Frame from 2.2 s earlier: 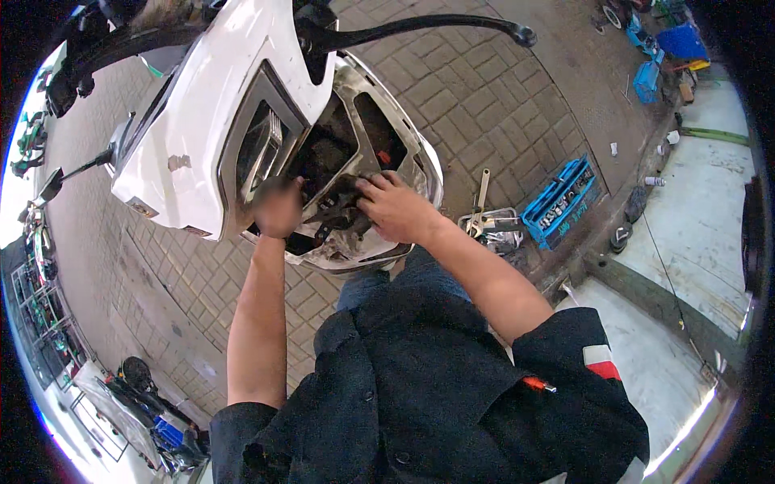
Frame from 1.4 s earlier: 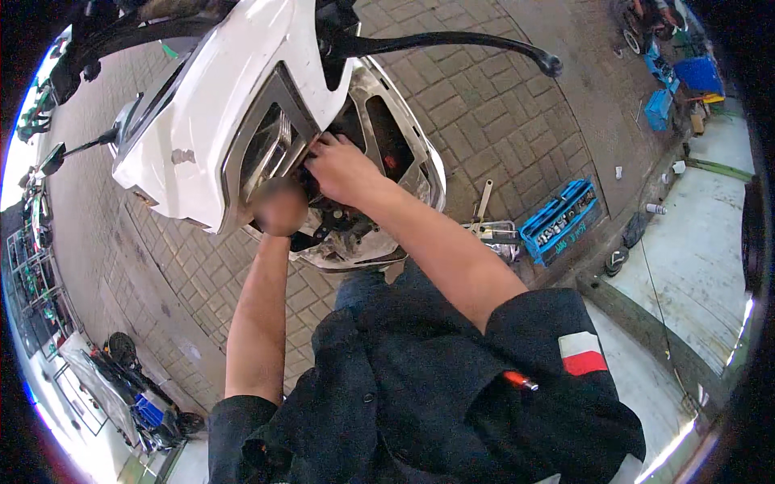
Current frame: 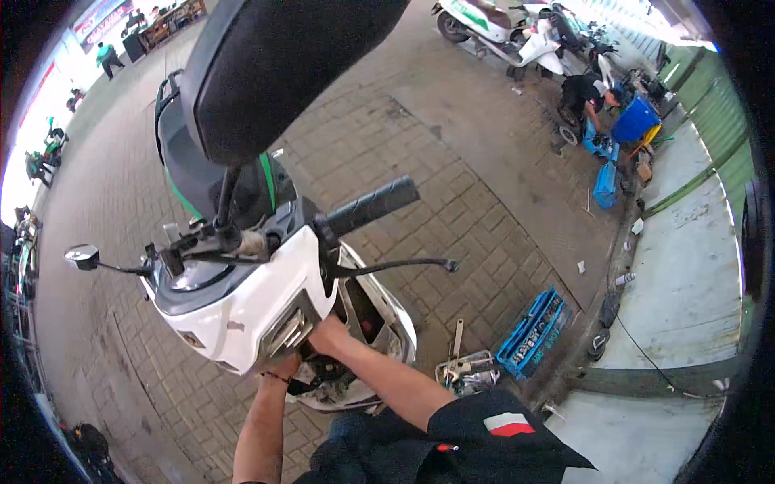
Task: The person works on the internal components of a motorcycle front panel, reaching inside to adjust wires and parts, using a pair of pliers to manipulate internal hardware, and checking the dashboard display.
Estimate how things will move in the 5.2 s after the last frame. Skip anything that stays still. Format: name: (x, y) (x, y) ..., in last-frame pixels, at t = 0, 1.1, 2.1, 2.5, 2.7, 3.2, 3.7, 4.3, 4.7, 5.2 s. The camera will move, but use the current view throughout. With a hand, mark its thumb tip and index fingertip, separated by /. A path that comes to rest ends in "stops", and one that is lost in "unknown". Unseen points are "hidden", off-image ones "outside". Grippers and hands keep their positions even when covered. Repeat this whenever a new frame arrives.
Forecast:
dark metal pliers: (341, 372) (341, 372) hidden hidden hidden hidden (340, 360) (346, 352) (357, 347) (325, 362)
left hand: (296, 343)/(293, 326) (281, 344)/(276, 329) (287, 343)/(281, 322) (287, 339)/(282, 326) (285, 339)/(280, 328) (288, 335)/(281, 327) (286, 329)/(277, 321) (289, 333)/(283, 321) (282, 334)/(278, 320) (294, 334)/(285, 324)
right hand: (310, 327)/(310, 325) (308, 330)/(305, 324) (310, 336)/(304, 328) (309, 331)/(306, 324) (310, 329)/(307, 324) (308, 333)/(304, 318) (353, 381)/(341, 363) (356, 371)/(352, 352) (359, 363)/(359, 340) (324, 374)/(329, 377)

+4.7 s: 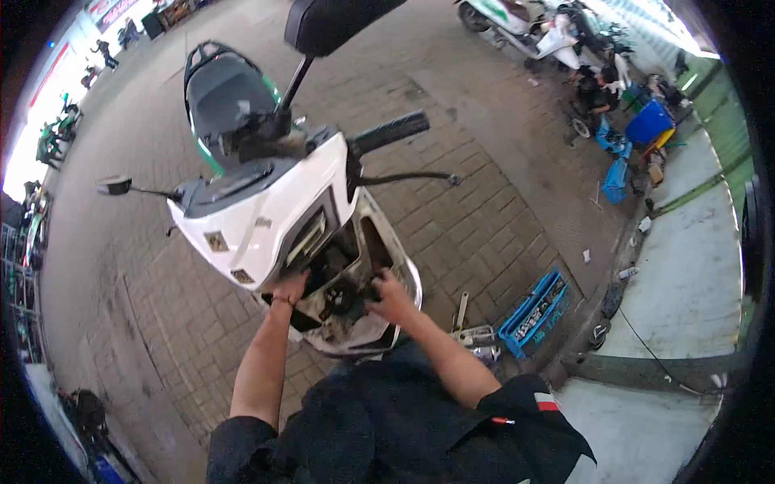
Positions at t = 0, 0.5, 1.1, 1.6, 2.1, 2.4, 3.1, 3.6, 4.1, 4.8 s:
dark metal pliers: (371, 290) (339, 299) (331, 287) (329, 282) (332, 283) (330, 286) (324, 287) (324, 288) (336, 292) (342, 290)
left hand: (300, 278)/(298, 266) (313, 276)/(305, 268) (315, 277)/(307, 267) (317, 277)/(305, 265) (322, 275)/(311, 263) (319, 272)/(310, 261) (311, 275)/(300, 265) stops
right hand: (371, 304)/(373, 281) (338, 307)/(341, 315) (333, 299)/(343, 300) (337, 302)/(343, 298) (335, 294)/(342, 296) (334, 299)/(343, 303) (330, 303)/(340, 304) (331, 305)/(339, 304) (336, 309)/(349, 311) (340, 301)/(349, 302)

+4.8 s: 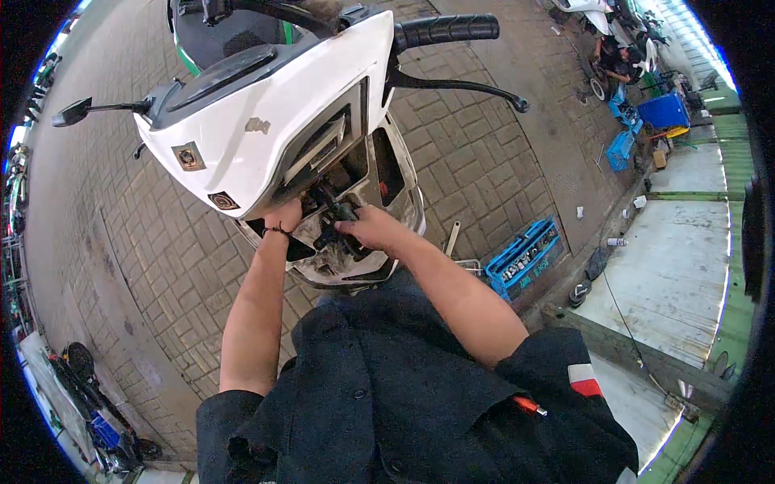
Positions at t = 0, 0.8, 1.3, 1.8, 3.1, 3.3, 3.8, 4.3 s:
dark metal pliers: (339, 211) (329, 199) (318, 202) (321, 204) (362, 222) (364, 217) (360, 228) (360, 228)
right hand: (337, 225)/(347, 225) (334, 219)/(345, 216) (330, 219)/(345, 219) (336, 222)/(341, 225) (371, 251)/(360, 233) (371, 250)/(362, 227) (316, 190)/(312, 178) (321, 179)/(311, 176)

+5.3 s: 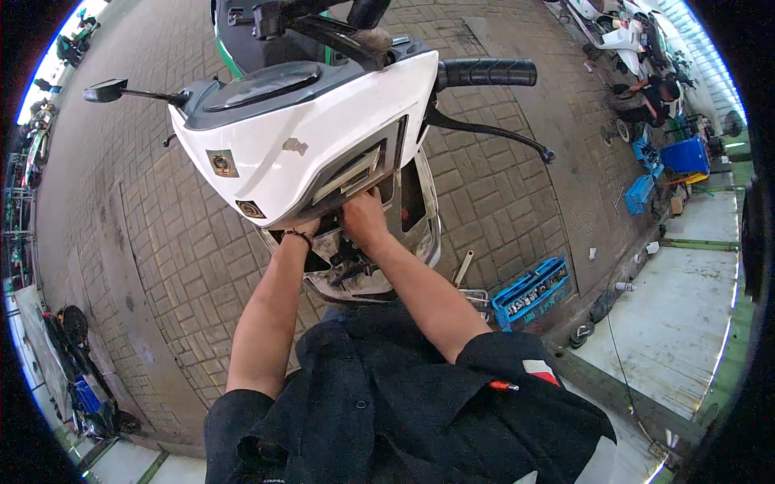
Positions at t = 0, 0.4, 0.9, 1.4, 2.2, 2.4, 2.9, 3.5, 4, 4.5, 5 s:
dark metal pliers: (379, 253) (379, 253) (379, 253) (379, 253) (379, 253) (379, 253) (394, 243) (354, 222) (351, 215) (351, 217) (346, 213)
left hand: (324, 192)/(312, 180) (321, 195)/(310, 183) (324, 195)/(317, 180) (320, 200)/(313, 185) (318, 197)/(316, 186) (322, 208)/(314, 193) (325, 210)/(316, 193) (326, 199)/(319, 180) (326, 199)/(319, 184) (323, 198)/(313, 186) (318, 195)/(310, 180)
right hand: (346, 211)/(343, 194) (344, 215)/(345, 195) (348, 217)/(346, 198) (345, 216)/(347, 205) (348, 213)/(353, 200) (386, 268)/(379, 247) (388, 263)/(380, 248) (358, 231)/(361, 230) (359, 233)/(367, 231) (365, 234)/(368, 232) (357, 231)/(361, 231)

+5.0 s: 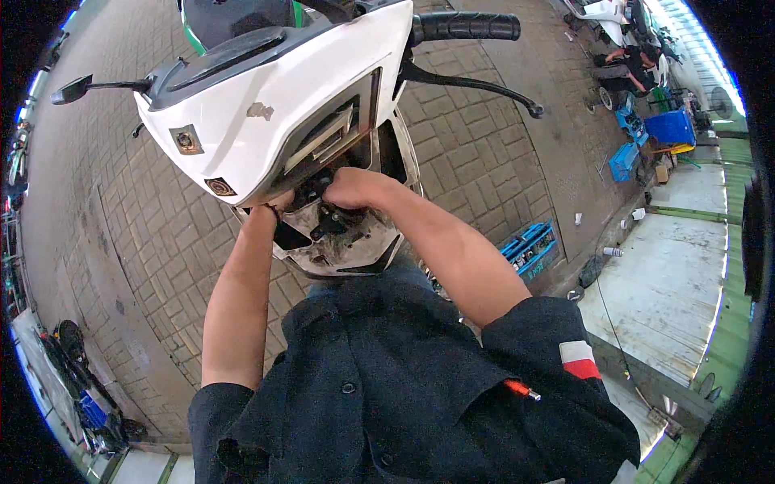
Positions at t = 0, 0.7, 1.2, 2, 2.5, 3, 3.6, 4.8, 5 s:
dark metal pliers: (323, 181) (331, 184) (344, 176) (340, 176) (335, 177) (332, 175) (327, 177) (326, 189) (326, 188)
left hand: (295, 169)/(286, 155) (304, 163)/(292, 151) (301, 179)/(292, 163) (305, 181)/(290, 160) (301, 181)/(296, 164) (304, 184)/(294, 165) (303, 179)/(298, 160) (291, 157)/(288, 144) (286, 155)/(287, 143)
right hand: (337, 202)/(341, 202) (336, 204)/(344, 205) (367, 179)/(366, 173) (355, 179)/(355, 170) (354, 182)/(355, 174) (351, 180)/(351, 169) (350, 177)/(350, 168) (338, 204)/(344, 205) (337, 204)/(345, 207)

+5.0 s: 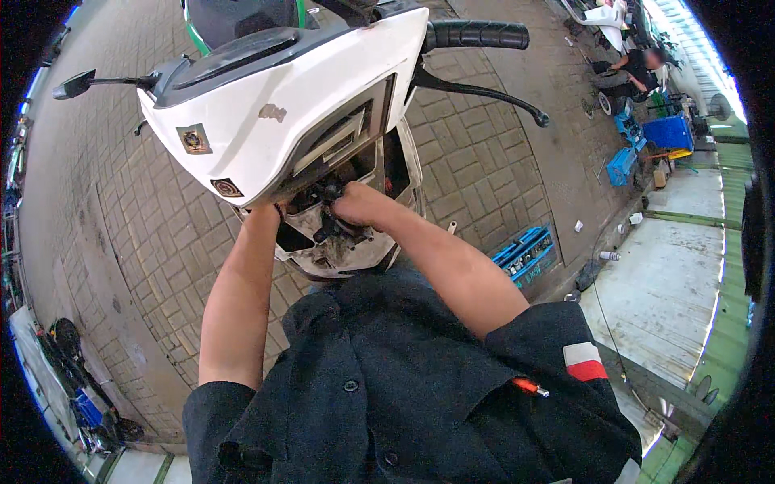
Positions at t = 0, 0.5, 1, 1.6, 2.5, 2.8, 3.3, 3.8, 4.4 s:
dark metal pliers: (332, 191) (333, 191) (334, 191) (327, 190) (391, 210) (395, 226) (381, 227) (382, 230) (376, 225)
left hand: (288, 157)/(288, 145) (280, 157)/(294, 147) (293, 160)/(292, 149) (302, 171)/(288, 154) (303, 176)/(304, 171) (299, 198)/(301, 184) (308, 196)/(292, 182) (299, 184)/(287, 167) (299, 187)/(286, 176)
right hand: (339, 207)/(347, 209) (341, 208)/(348, 206) (344, 208)/(350, 207) (337, 210)/(341, 210) (402, 233)/(396, 226) (404, 248)/(403, 242) (392, 252)/(390, 239) (391, 252)/(389, 241) (389, 246)/(387, 232)

